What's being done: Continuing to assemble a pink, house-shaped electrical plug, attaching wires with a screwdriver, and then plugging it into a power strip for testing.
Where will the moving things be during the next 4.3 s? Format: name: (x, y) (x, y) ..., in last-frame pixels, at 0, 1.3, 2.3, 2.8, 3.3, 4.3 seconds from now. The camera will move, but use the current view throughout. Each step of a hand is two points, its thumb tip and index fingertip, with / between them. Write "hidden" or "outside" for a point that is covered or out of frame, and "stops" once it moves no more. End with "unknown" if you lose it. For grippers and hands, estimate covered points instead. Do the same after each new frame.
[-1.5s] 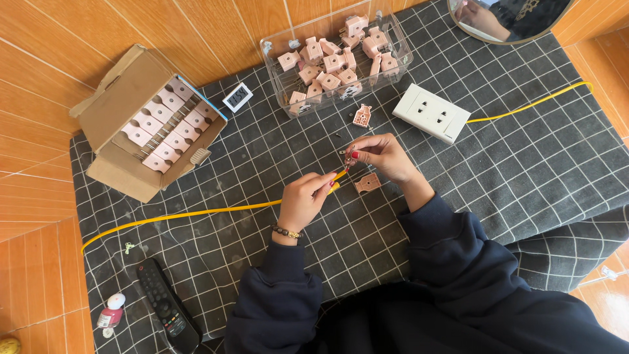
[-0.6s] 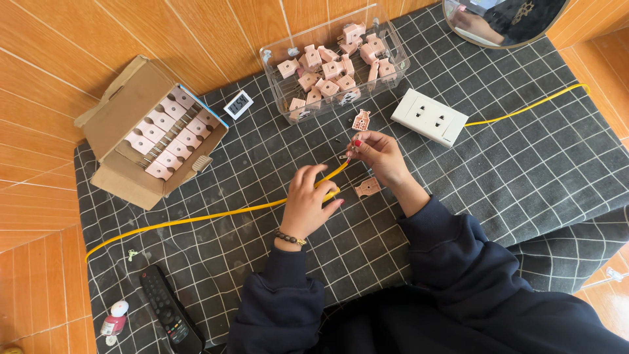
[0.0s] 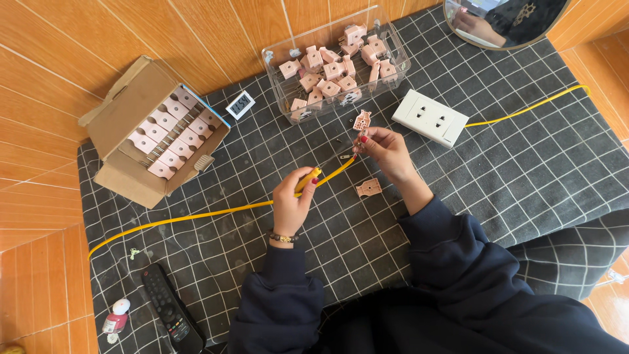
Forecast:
yellow screwdriver: (314, 173) (307, 174) (311, 175) (314, 174) (318, 185) (318, 192)
left hand: (315, 178)/(313, 168) (300, 169)/(301, 178) (305, 175)/(301, 159) (310, 180)/(320, 179) (322, 187)/(325, 175) (324, 184)/(322, 178)
right hand: (359, 137)/(358, 135) (347, 152)/(346, 148) (350, 151)/(349, 146) (350, 151)/(349, 147) (355, 143)/(354, 141) (345, 157)/(342, 152)

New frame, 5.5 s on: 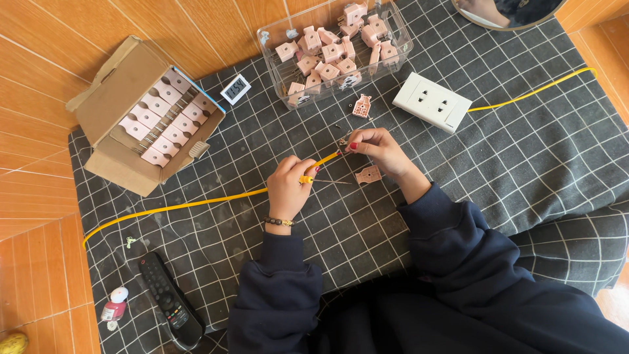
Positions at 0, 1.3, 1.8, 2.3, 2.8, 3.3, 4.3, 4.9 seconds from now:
yellow screwdriver: (310, 180) (311, 180) (314, 183) (317, 186) (314, 184) (315, 181) (313, 171) (305, 163)
left hand: (315, 170)/(314, 163) (317, 169)/(315, 163) (322, 172)/(320, 166) (322, 175)/(322, 169) (321, 175)/(321, 168) (321, 175)/(321, 168) (317, 174)/(310, 152) (300, 163)/(303, 158)
right hand: (347, 143)/(350, 153) (356, 130)/(356, 128) (352, 135)/(354, 132) (349, 139)/(350, 136) stops

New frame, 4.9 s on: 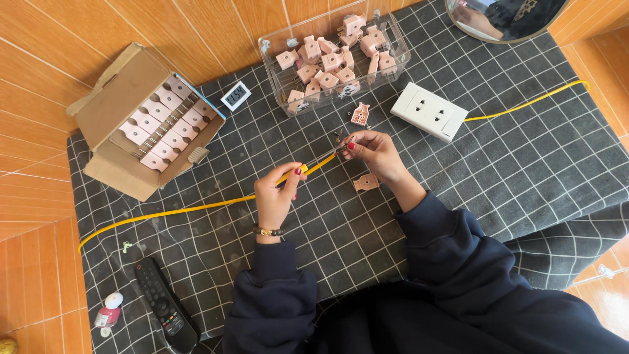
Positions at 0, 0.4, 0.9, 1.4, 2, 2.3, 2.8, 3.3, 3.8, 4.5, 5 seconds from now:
yellow screwdriver: (303, 169) (301, 172) (300, 172) (300, 167) (301, 171) (303, 171) (299, 167) (283, 164) stops
pink plug base half: (361, 115) (361, 115) (361, 115) (361, 115) (361, 115) (361, 115) (361, 115) (361, 115) (361, 115) (354, 133) (349, 143)
left hand: (297, 168)/(300, 164) (288, 166)/(299, 170) (287, 165)/(298, 171) (298, 169)/(300, 159) (299, 168)/(304, 164) (297, 166)/(298, 164) (297, 166)/(299, 162) (283, 169)/(281, 159) (319, 177)/(320, 171) stops
right hand: (346, 144)/(346, 141) (346, 146)/(345, 143) (345, 148)/(344, 145) (345, 147)/(344, 143) (345, 147)/(344, 143) (345, 145)/(344, 143) (343, 146)/(344, 145) (341, 151)/(340, 148) (349, 146)/(341, 137) (362, 144)/(349, 130) (348, 150)/(351, 128)

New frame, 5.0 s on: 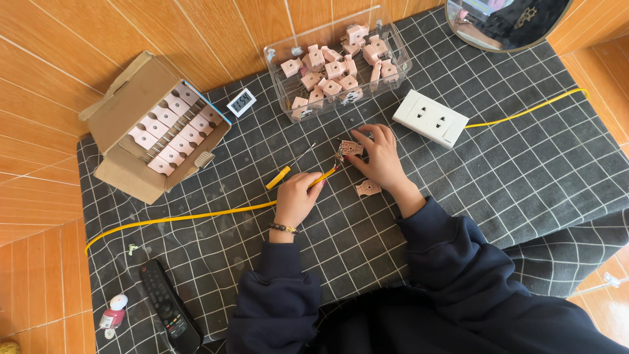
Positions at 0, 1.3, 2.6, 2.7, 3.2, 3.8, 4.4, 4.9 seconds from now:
yellow cable: (218, 212) (219, 219) (220, 219) (219, 219) (219, 221) (218, 224) (218, 226) (219, 230)
pink plug base half: (351, 148) (344, 147) (345, 152) (344, 152) (344, 154) (329, 166) (327, 172) (329, 179)
metal plug prongs: (339, 157) (340, 147) (342, 152) (342, 152) (341, 151) (329, 161) (329, 168) (330, 172)
left hand: (322, 182)/(322, 175) (324, 177)/(332, 165) (328, 179)/(338, 167) (329, 180)/(339, 168) (332, 182)/(341, 170) (320, 168)/(322, 158) (322, 170)/(321, 166) (325, 171)/(324, 171)
right hand: (350, 156)/(353, 134) (344, 156)/(339, 138) (342, 148)/(339, 141) (342, 147)/(339, 142) (341, 151)/(339, 145) (329, 165)/(326, 158) (325, 176)/(323, 169) (324, 178)/(320, 175)

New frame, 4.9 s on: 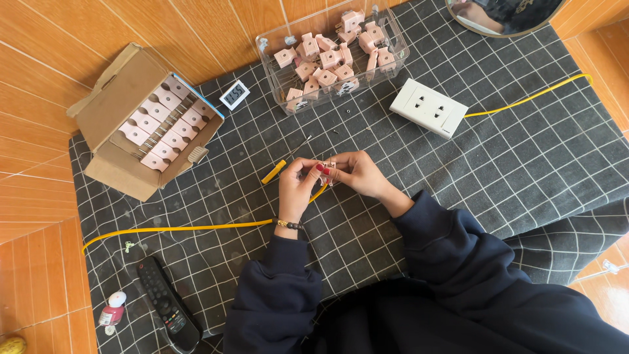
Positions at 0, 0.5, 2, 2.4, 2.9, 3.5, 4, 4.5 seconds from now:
yellow cable: (214, 227) (214, 224) (220, 207) (219, 206) (218, 209) (213, 225) stops
pink plug base half: (326, 172) (331, 159) (357, 135) (356, 134) (352, 137) (333, 163) (333, 161) (329, 160)
pink plug cover half: hidden hidden (354, 180) (341, 184) (346, 183) (329, 162) stops
metal plug prongs: (327, 165) (332, 152) (359, 129) (359, 128) (354, 133) hidden hidden hidden
left hand: (321, 164)/(320, 164) (328, 168)/(329, 162) (352, 189)/(348, 186) (341, 190)/(340, 175) (355, 197)/(344, 169) (332, 175)/(331, 159) (329, 175)/(332, 159) (330, 176)/(319, 148)
right hand: (321, 172)/(316, 168) (326, 159)/(324, 157) (355, 128)/(350, 131) (355, 128)/(350, 129) (346, 134)/(343, 132) (329, 160)/(324, 155) (334, 167)/(321, 153) (323, 171)/(317, 150)

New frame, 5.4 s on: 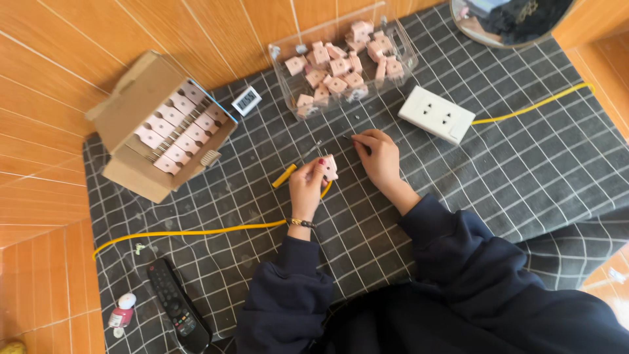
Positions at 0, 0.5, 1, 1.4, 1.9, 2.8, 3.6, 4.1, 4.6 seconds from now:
small black screw: (346, 137) (345, 135) (327, 165) hidden hidden hidden hidden hidden hidden
right hand: (357, 140)/(352, 137) (344, 139)/(344, 138) (329, 168)/(328, 163) (328, 171)/(332, 155) (361, 124)/(360, 115) (329, 164)/(324, 165) (319, 179)/(321, 169) stops

